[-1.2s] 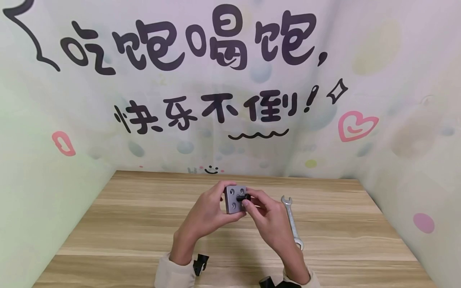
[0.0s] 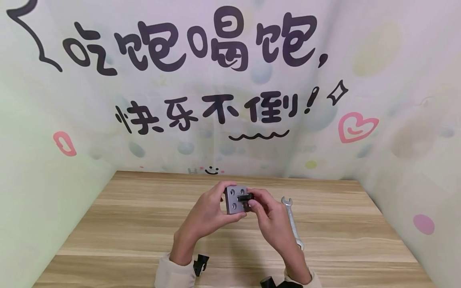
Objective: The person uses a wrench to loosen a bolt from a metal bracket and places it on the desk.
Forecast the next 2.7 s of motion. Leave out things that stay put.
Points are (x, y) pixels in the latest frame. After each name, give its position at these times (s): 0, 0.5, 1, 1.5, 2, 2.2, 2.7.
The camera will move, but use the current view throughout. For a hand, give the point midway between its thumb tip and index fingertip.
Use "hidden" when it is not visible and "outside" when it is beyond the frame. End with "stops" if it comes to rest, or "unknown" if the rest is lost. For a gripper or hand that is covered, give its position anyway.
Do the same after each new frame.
gray square metal bracket: (237, 200) (235, 201) (233, 206) (232, 217) (235, 222) (234, 223) hidden
black bolt: (246, 198) (254, 198) (254, 209) (250, 223) (249, 227) (248, 227) hidden
left hand: (239, 200) (238, 201) (236, 208) (238, 219) (239, 224) (237, 225) unknown
right hand: (246, 196) (254, 195) (252, 205) (249, 219) (247, 221) (246, 220) unknown

